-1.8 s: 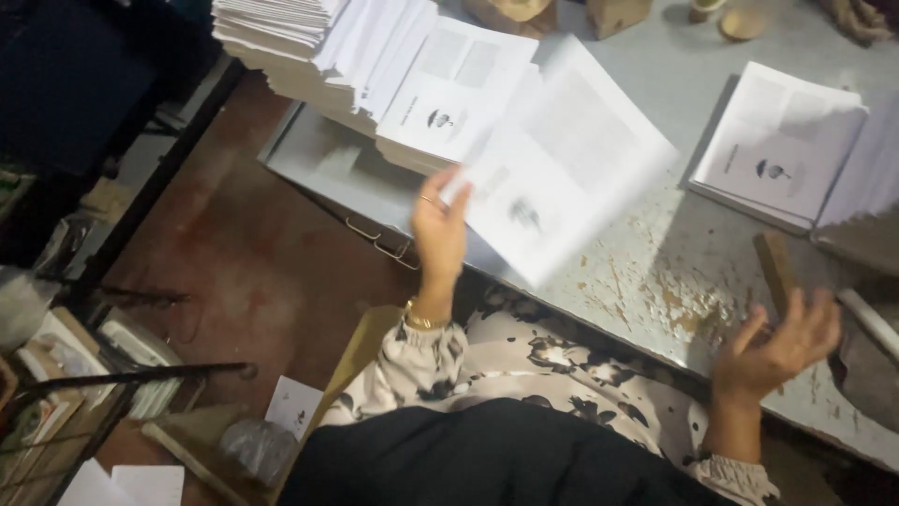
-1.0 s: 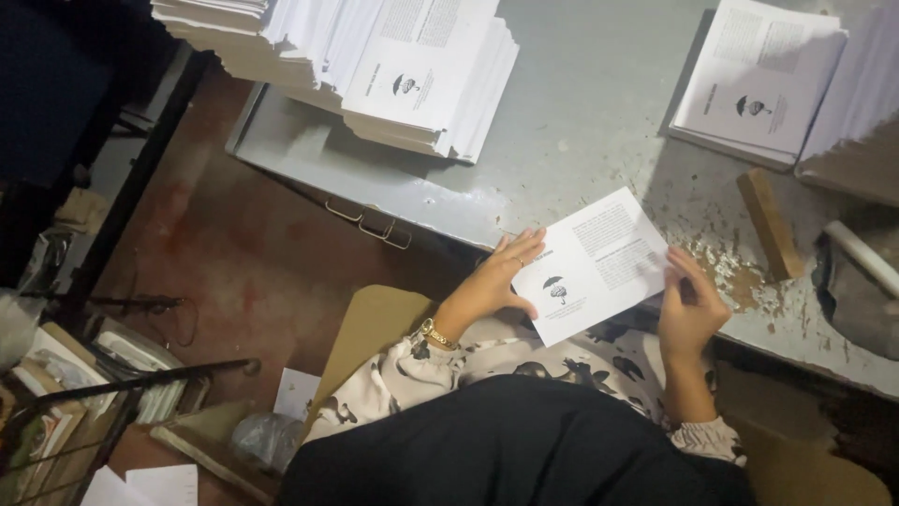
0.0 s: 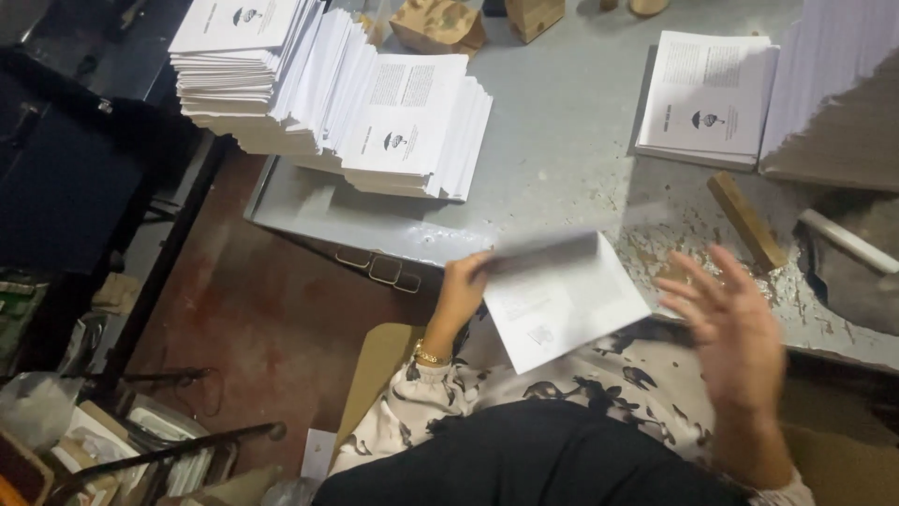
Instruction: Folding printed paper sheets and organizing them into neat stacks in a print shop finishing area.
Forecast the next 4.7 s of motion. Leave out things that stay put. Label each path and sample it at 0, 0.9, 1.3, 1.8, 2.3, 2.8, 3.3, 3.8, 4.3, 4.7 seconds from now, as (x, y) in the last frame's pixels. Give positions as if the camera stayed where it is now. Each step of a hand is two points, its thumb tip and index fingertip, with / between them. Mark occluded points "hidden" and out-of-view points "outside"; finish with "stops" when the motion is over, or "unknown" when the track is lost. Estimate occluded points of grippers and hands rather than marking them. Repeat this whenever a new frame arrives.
folded printed sheet with umbrella picture: (565, 298) (603, 260) (603, 256) (596, 258) (598, 258) (592, 231) stops
left hand: (494, 266)/(499, 263) (568, 297)/(589, 278) (585, 303)/(589, 294) (582, 305)/(583, 308) (582, 303)/(577, 312) (585, 304)/(580, 274) (583, 342)/(576, 291) (577, 331)/(572, 300) (572, 323)/(576, 292) (569, 324)/(574, 298)
right hand: (723, 286)/(702, 250) (779, 321)/(760, 299) (598, 306)/(589, 275) (600, 238)/(594, 212) (593, 287)/(583, 250) (595, 227)/(588, 184) (600, 194)/(596, 165) (589, 271)/(582, 241) (599, 196)/(595, 188) (596, 275)/(582, 251)

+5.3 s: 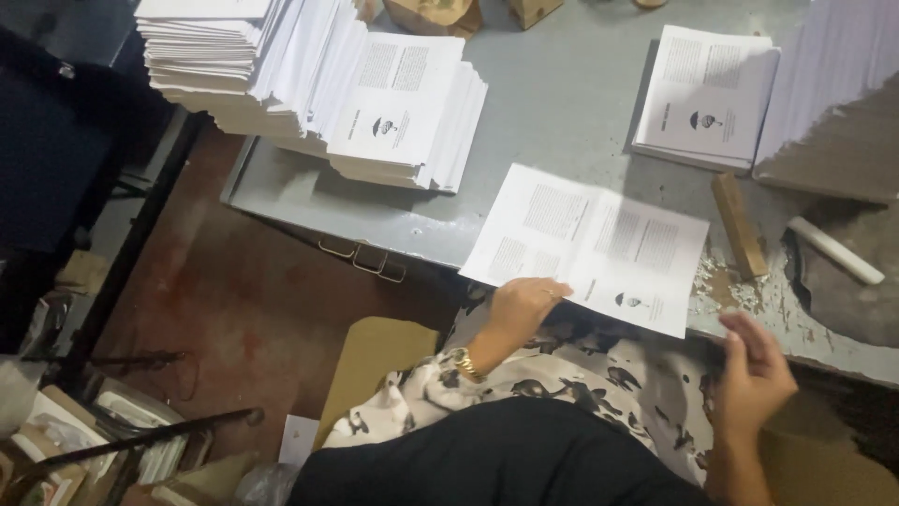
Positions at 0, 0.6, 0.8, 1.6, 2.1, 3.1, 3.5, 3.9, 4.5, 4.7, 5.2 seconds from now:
folded printed sheet with umbrella picture: (586, 250) (619, 249) (628, 250) (576, 248) (564, 254) (556, 257) (553, 253) (572, 280) (569, 295) (567, 301) (564, 305)
left hand: (567, 296)/(571, 290) (607, 229)/(608, 190) (622, 269)/(624, 233) (577, 270)/(575, 248) (526, 299)/(516, 266) (533, 248)/(528, 239) (519, 258)/(515, 249) (519, 290)/(514, 282) (524, 295)/(526, 282) stops
right hand: (728, 334)/(740, 314) (659, 294)/(679, 285) (651, 298)/(662, 295) (595, 291)/(588, 271) (592, 291)/(582, 271) (587, 294)/(571, 269) (600, 308)/(618, 270) (632, 306)/(656, 287) (644, 319)/(662, 302) (650, 320)/(659, 310) (646, 336)/(657, 324)

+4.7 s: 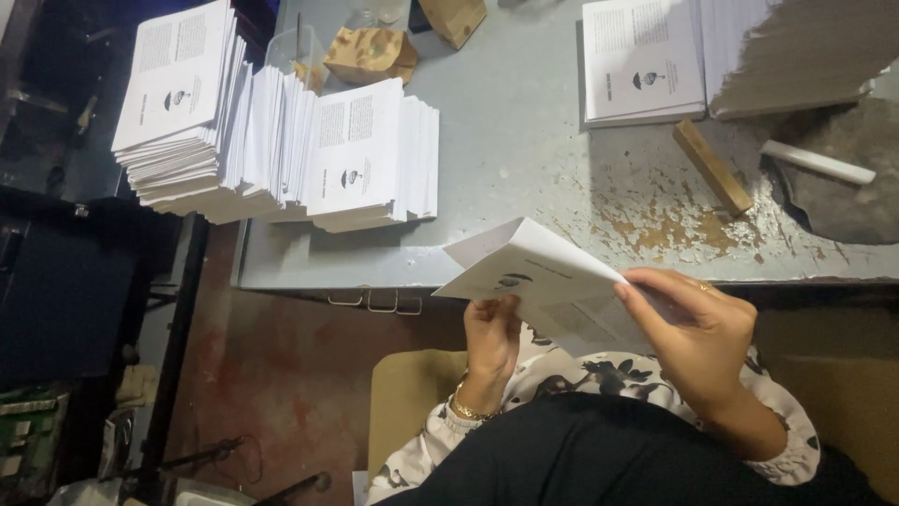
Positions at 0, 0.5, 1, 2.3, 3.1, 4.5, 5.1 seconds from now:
folded printed sheet with umbrella picture: (548, 288) (545, 293) (548, 294) (545, 214) stops
wooden creasing block: (712, 167) (712, 167) (712, 167) (712, 167) (712, 167) (686, 151) (642, 203)
left hand: (517, 296)/(513, 282) (515, 297)/(508, 279) (513, 297)/(508, 280) (512, 220)/(510, 210) (511, 207)/(483, 182) (575, 223)/(578, 207) (576, 224)/(576, 206)
right hand: (620, 285)/(624, 273) (620, 301)/(626, 287) (621, 299)/(625, 287) (593, 207)/(597, 198) (595, 208)/(604, 202) (663, 176)/(668, 160) (630, 204)/(604, 194)

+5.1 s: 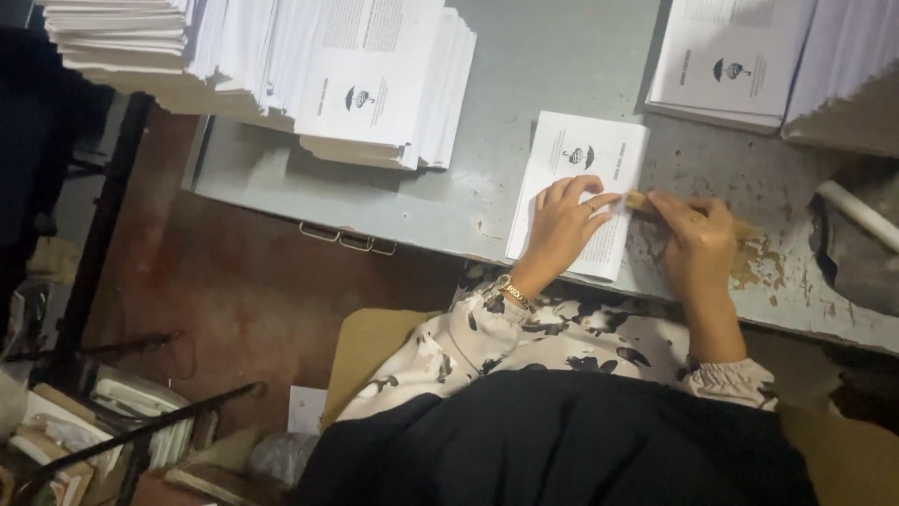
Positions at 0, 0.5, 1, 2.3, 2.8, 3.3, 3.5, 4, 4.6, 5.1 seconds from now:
folded printed sheet with umbrella picture: (579, 195) (580, 195) (582, 198) (588, 197) (586, 196) (588, 195) (588, 201) (584, 205) (560, 250) (710, 88)
wooden creasing block: (691, 216) (682, 254) (696, 254) (713, 160) (687, 282) (715, 180) (731, 153) (748, 247) stops
left hand: (611, 218)/(616, 198) (607, 219)/(618, 201) (617, 229)/(621, 201) (631, 256)/(614, 177) (612, 214)/(608, 174) (622, 240)/(610, 172) (628, 249)/(615, 175) (568, 204)/(584, 194) (498, 278)/(488, 263) (427, 219)/(442, 202)
right hand: (677, 212)/(654, 195) (658, 255)/(636, 247) (671, 242)/(647, 233) (685, 164)/(672, 140) (658, 281)/(633, 273) (680, 183)/(671, 161) (698, 156)/(689, 117) (624, 269)/(632, 233) (593, 295)/(616, 264) (742, 148)/(752, 137)

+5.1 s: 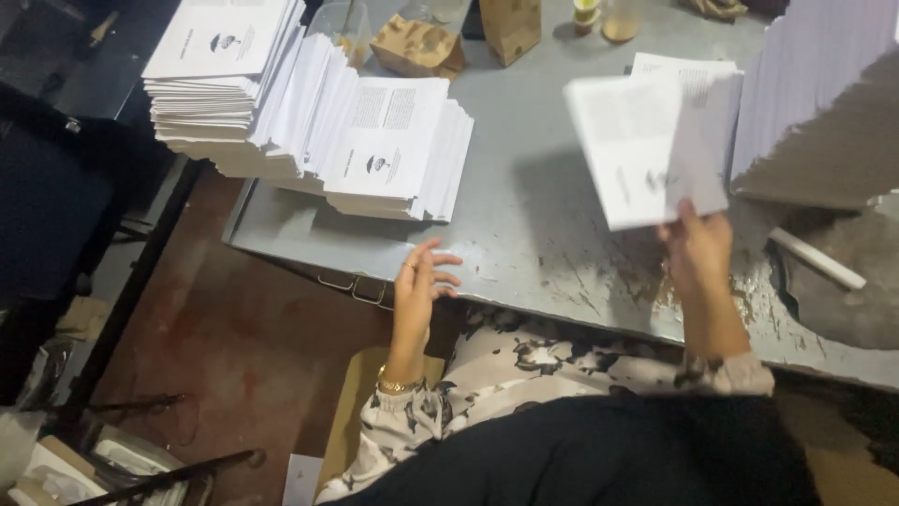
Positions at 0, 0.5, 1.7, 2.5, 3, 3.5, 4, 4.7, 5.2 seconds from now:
folded printed sheet with umbrella picture: (646, 149) (662, 111) stops
folded printed sheet with umbrella picture: (386, 136) (386, 136) (428, 148) (594, 286) (584, 280) (583, 259) (574, 264) (552, 262) (520, 260)
folded printed sheet with umbrella picture: hidden hidden (344, 144) (344, 144) (344, 144) (344, 144) (382, 135) (555, 253) (606, 359)
left hand: (426, 255)/(439, 244) (399, 250)/(408, 246) (376, 199)/(360, 188) (479, 288)/(476, 270) (476, 277)/(469, 260) (399, 231)/(395, 215) (365, 169)/(324, 166) (468, 261)/(462, 257) (486, 306)/(488, 315)
right hand: (682, 195)/(691, 188) (673, 218)/(708, 192) (685, 261)/(702, 241) (668, 307)/(681, 268) (644, 315)/(667, 270) (624, 282)/(679, 259) (596, 292)/(599, 284) (652, 316)/(636, 279) (649, 332)/(640, 302)

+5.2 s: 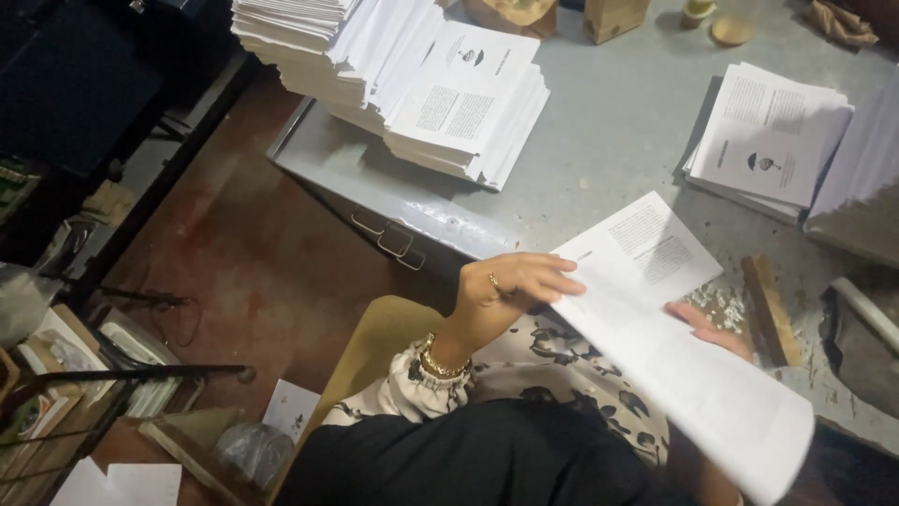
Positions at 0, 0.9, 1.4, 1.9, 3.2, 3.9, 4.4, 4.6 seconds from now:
folded printed sheet with umbrella picture: (681, 372) (643, 256) (709, 252) (630, 269) stops
folded printed sheet with umbrella picture: (462, 86) (462, 86) (474, 84) (467, 87) (466, 79) (462, 74) (446, 104) (450, 113)
left hand: (557, 289)/(557, 297) (445, 150)/(437, 134) (448, 131)/(410, 110) (448, 135)/(399, 120) (441, 131)/(389, 97) (428, 126)/(424, 132) (402, 143)/(397, 140) (416, 164)/(384, 164)
right hand: (700, 356)/(697, 324) (663, 288)/(708, 270) (721, 298)/(770, 282) (641, 293)/(639, 274) stops

